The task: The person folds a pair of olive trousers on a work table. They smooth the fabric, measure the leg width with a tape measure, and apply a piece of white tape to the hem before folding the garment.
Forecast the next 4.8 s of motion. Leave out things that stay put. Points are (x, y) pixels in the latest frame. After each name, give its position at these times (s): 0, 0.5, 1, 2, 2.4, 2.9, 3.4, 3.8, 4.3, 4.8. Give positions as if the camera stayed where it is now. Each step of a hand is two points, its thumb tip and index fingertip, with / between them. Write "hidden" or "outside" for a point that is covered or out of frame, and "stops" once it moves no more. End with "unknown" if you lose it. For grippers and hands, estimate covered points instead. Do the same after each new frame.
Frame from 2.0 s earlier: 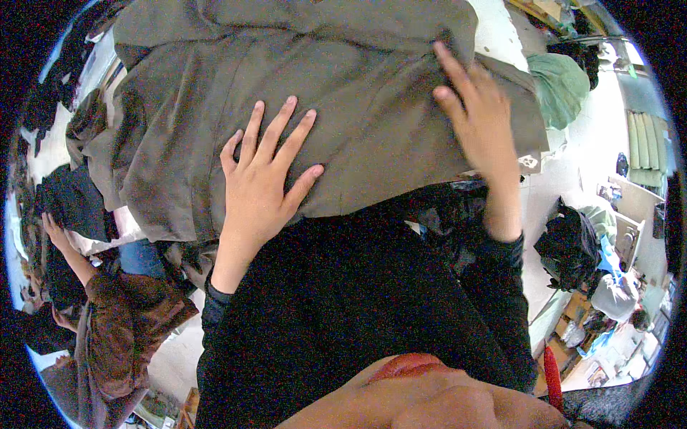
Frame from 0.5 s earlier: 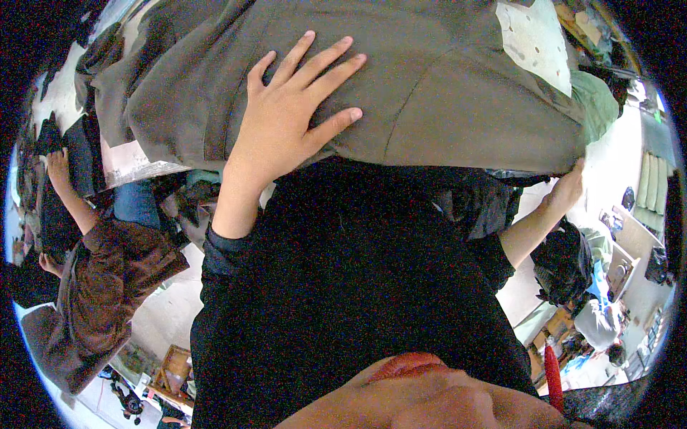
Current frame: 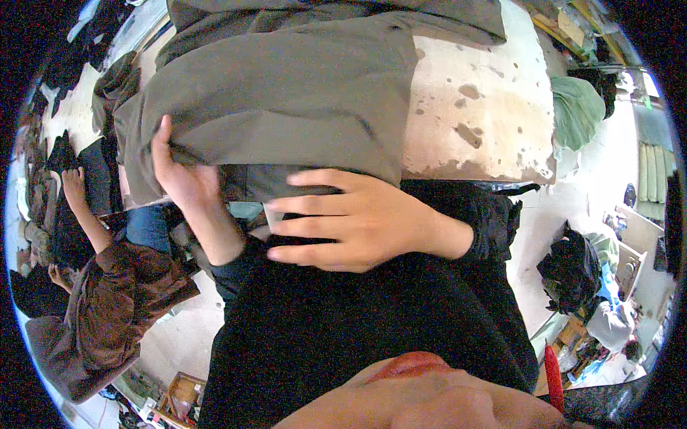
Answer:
olive garment: (284, 102) (273, 114) (274, 108) (298, 119) (305, 111) (330, 124) (340, 97) (210, 48) outside (316, 87)
left hand: (161, 130)/(168, 110) (159, 120)/(161, 100) (329, 144)/(346, 129) (188, 188)/(181, 158) (205, 161)/(195, 133) (322, 170)/(328, 146) (236, 200)/(251, 190) (258, 142)/(162, 139) unknown
right hand: (309, 253)/(280, 243) (378, 200)/(364, 178) (351, 164)/(332, 98) (467, 100)/(467, 74) (438, 111)/(445, 70) (418, 174)/(418, 126) (344, 155)/(268, 104) unknown

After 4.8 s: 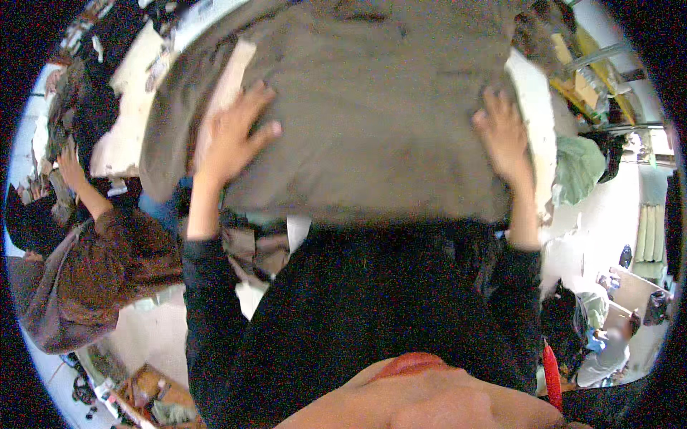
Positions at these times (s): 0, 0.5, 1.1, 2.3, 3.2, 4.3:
olive garment: (365, 113) (376, 114) (395, 86) (392, 27) (370, 128) (370, 128)
left hand: (279, 128)/(270, 90) (307, 123)/(296, 88) (232, 67)/(232, 70) (198, 21)/(203, 11) (258, 150)/(248, 122) (247, 144)/(241, 126)
right hand: (480, 112)/(494, 84) (457, 116)/(478, 89) (531, 130)/(535, 128) (589, 73)/(588, 65) (504, 179)/(518, 159) (377, 163)/(392, 121)

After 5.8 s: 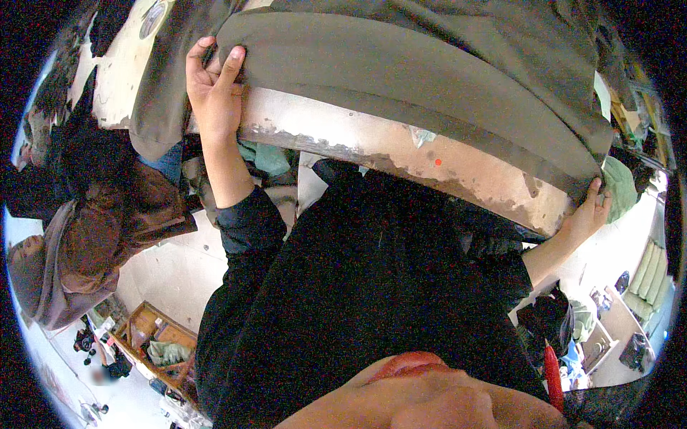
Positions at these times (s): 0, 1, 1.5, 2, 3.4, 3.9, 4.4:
olive garment: (408, 59) (430, 66) (449, 73) (463, 58) (436, 46) (438, 40) (437, 39)
left hand: (238, 50)/(212, 40) (225, 51)/(199, 42) (218, 52)/(196, 45) (231, 69)/(228, 54) (225, 10)/(223, 5) (209, 17)/(214, 14) (204, 20)/(208, 16)
right hand: (595, 179)/(599, 181) (595, 178)/(599, 181) (595, 180)/(603, 180) (598, 189)/(592, 180) (604, 190)/(595, 192) stops

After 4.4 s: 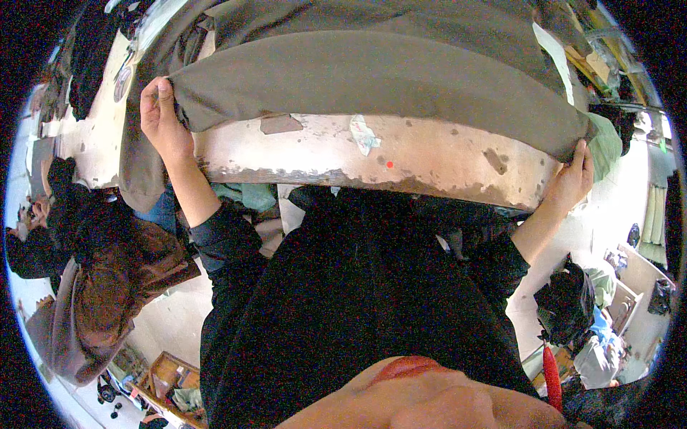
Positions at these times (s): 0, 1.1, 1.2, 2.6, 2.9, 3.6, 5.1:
olive garment: (370, 48) (388, 74) (413, 62) hidden (332, 21) (349, 105) (363, 29)
left hand: (163, 82)/(167, 77) (285, 150)/(261, 113) (387, 205)/(378, 144) unknown
right hand: (580, 141)/(577, 138) outside (261, 30)/outside unknown

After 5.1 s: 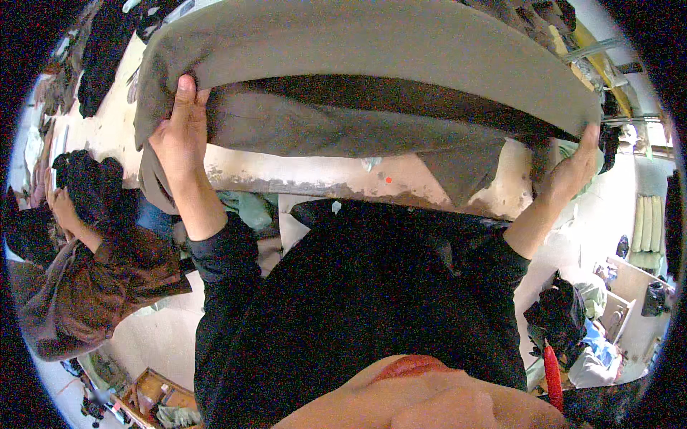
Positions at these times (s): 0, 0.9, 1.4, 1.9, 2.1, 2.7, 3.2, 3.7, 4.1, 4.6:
olive garment: (370, 59) (361, 103) (347, 101) (349, 112) stops
multicolored tape measure: hidden hidden hidden hidden (269, 316) (251, 339) (182, 358) (248, 274) (372, 145) (364, 163)
left hand: (184, 79)/(171, 62) (224, 131)/(203, 118) (219, 154)/(169, 152) (239, 336)/(253, 341) (278, 346)/(295, 344) (247, 372)/(261, 365) (126, 357)/(126, 335) (68, 231)/(74, 217) (251, 149)/(235, 154) (252, 157)/(239, 153)
right hand: (589, 126)/(574, 121) (528, 149)/(538, 145) (527, 170)/(544, 171) (499, 333)/(484, 320) (504, 349)/(488, 346) (525, 363)/(521, 347) (583, 300)/(583, 287) (651, 226)/(648, 221) (577, 161)/(582, 160) (419, 183)/(400, 163)

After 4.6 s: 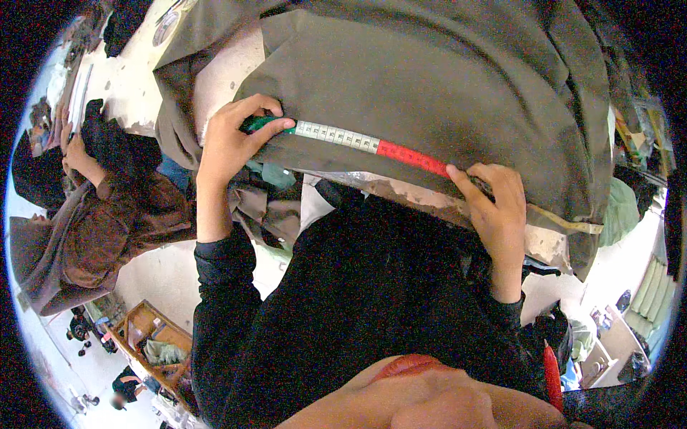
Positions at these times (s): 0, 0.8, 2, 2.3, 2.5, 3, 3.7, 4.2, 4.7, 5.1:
multicolored tape measure: (413, 159) (416, 164) (413, 168) (414, 168) (415, 168) (410, 164) (416, 164) (417, 168) (415, 169) (410, 249)
left hand: (288, 122)/(273, 114) (280, 125)/(269, 118) (275, 126)/(264, 121) (276, 127)/(266, 123) (278, 126)/(267, 122) (274, 124)/(262, 120) (280, 124)/(266, 121) (281, 127)/(267, 122) (276, 131)/(264, 124) (243, 206)/(227, 199)
right hand: (464, 194)/(451, 169) (473, 210)/(457, 176) (488, 214)/(476, 187) (490, 214)/(478, 189) (492, 213)/(480, 188) (494, 211)/(480, 184) (495, 212)/(482, 186) (497, 212)/(483, 189) (498, 219)/(488, 197) (500, 277)/(502, 259)

